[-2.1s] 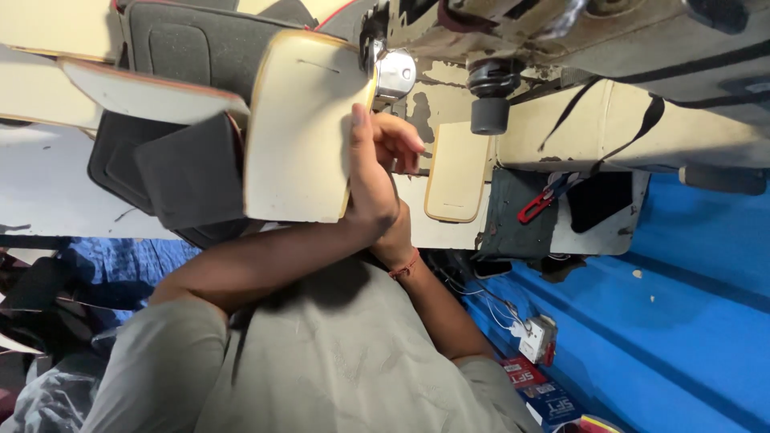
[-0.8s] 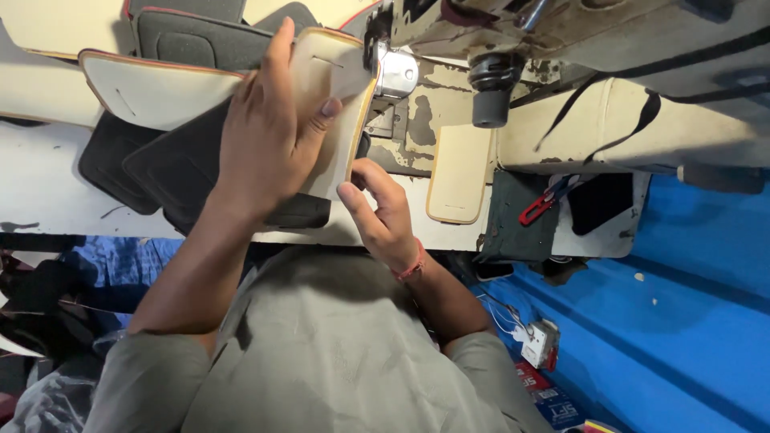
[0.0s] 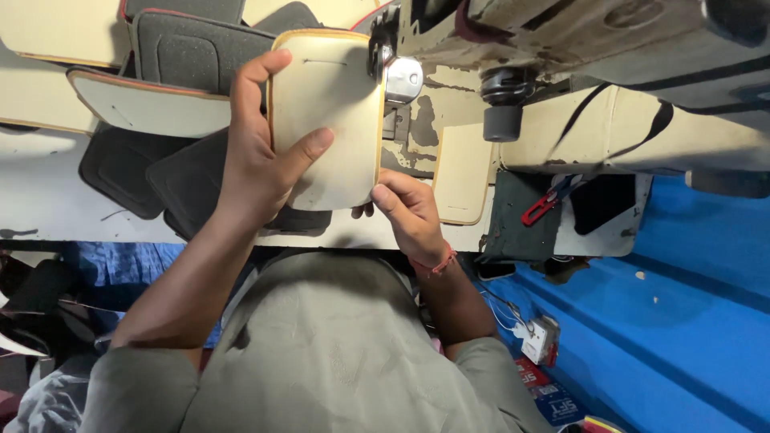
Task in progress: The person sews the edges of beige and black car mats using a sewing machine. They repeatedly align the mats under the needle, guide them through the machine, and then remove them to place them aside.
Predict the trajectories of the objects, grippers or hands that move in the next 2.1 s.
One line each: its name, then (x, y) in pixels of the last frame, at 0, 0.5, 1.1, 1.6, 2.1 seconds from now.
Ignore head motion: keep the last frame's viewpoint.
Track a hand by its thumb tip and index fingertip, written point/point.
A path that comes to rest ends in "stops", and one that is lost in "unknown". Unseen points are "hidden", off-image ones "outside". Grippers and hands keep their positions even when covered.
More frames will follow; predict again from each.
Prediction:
beige mat with tan edging and black backing: (327, 120) (328, 95) (328, 64) (334, 37) (334, 30)
left hand: (330, 134)/(286, 63) (329, 150)/(276, 76) (331, 96)/(273, 30) (337, 57)/outside (330, 43)/outside
right hand: (377, 190)/(357, 193) (380, 165)/(363, 173) (385, 131)/(372, 128) (696, 184)/(739, 181) (666, 193)/(695, 178)

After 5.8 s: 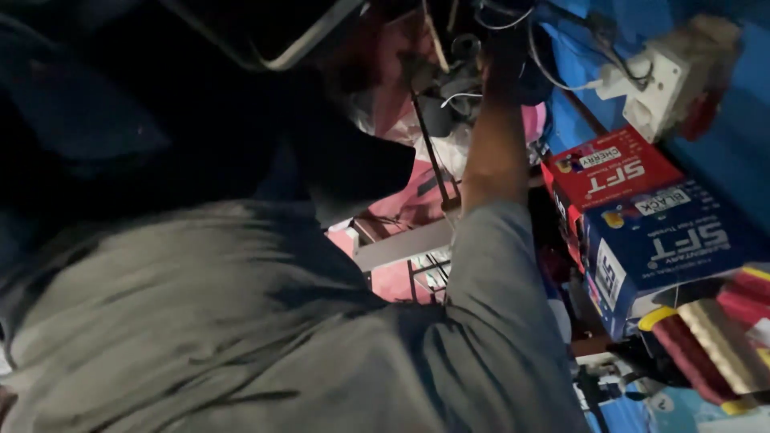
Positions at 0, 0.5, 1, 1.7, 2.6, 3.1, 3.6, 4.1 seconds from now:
black mat piece: hidden (447, 114) (444, 133) (167, 154) (22, 50) outside hidden hidden
right hand: (445, 44)/(451, 28) (484, 60)/(486, 52) (491, 107)/(504, 82) (231, 105)/(248, 23) (177, 29)/outside (22, 79)/(3, 36) outside outside

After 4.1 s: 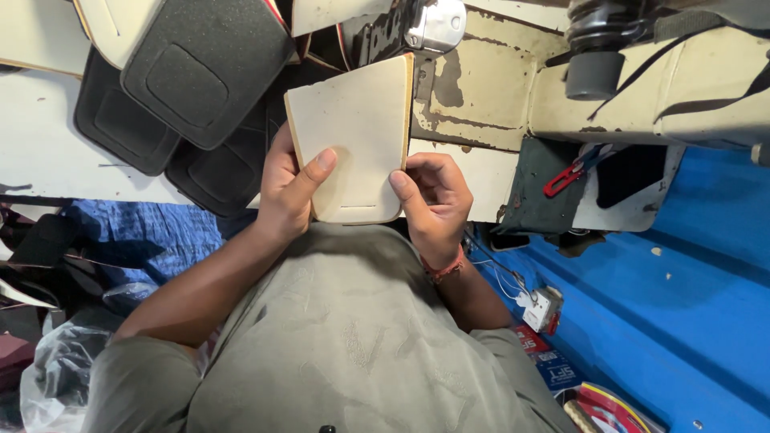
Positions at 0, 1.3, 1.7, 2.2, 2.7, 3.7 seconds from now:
beige mat with tan edging: (351, 144) (341, 132) (334, 124) (333, 111) (337, 110) (334, 86)
sewing machine reverse lever: (763, 154) (763, 154) (763, 154) outside outside outside
left hand: (329, 155)/(326, 112) (328, 137)/(312, 84) (321, 129)/(299, 77) (321, 116)/(299, 61) (323, 108)/(302, 59) (324, 141)/(323, 99)
right hand: (397, 177)/(406, 164) (397, 147)/(384, 138) (401, 139)/(392, 130) (684, 146)/(744, 145) (468, 176)/(468, 139) (381, 186)/(362, 178)

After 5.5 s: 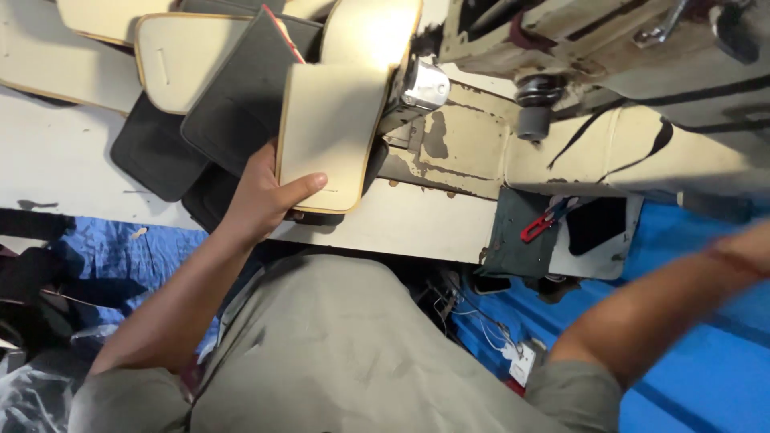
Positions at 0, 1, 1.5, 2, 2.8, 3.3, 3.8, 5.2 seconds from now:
beige mat with tan edging: (328, 138) (340, 127) (337, 116) (333, 98) stops
small metal bobbin cover plate: (430, 84) (438, 83) (456, 67) (444, 64) (452, 135) (455, 161) (469, 179) (469, 179)
small metal bobbin case: hidden hidden hidden hidden hidden (418, 97) (435, 204) (506, 208)
left hand: (323, 175)/(318, 129) (320, 162)/(319, 144) (312, 158)/(290, 139) (312, 168)/(302, 163) (421, 90)/(410, 78) (421, 114)/(413, 78) (437, 215)/(436, 205) (501, 191)/(502, 208)

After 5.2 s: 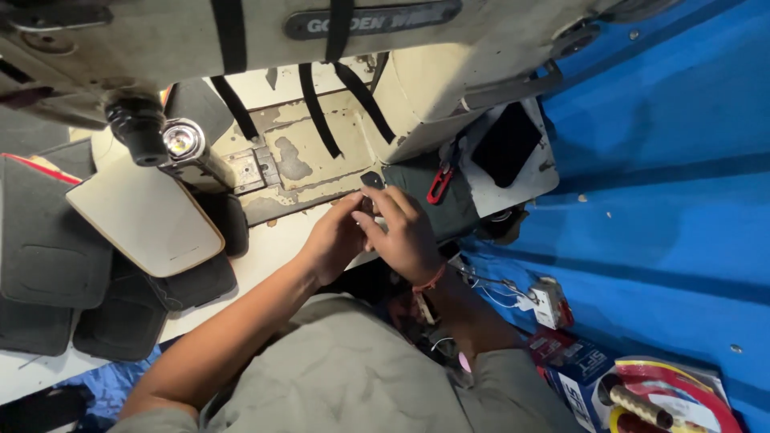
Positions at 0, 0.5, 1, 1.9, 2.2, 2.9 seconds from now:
small metal bobbin case: (366, 207) (316, 244) (306, 245) (307, 250) hidden hidden
left hand: (356, 193)/(372, 206) (319, 237)/(320, 247) (314, 248)/(320, 243) (314, 253)/(321, 250) (322, 273)/(334, 266) (295, 276)/(304, 272)
right hand: (356, 215)/(366, 184) (493, 87)/(499, 74) (488, 78)/(496, 66) (476, 87)/(488, 69) (472, 134)/(466, 124) (485, 81)/(488, 72)

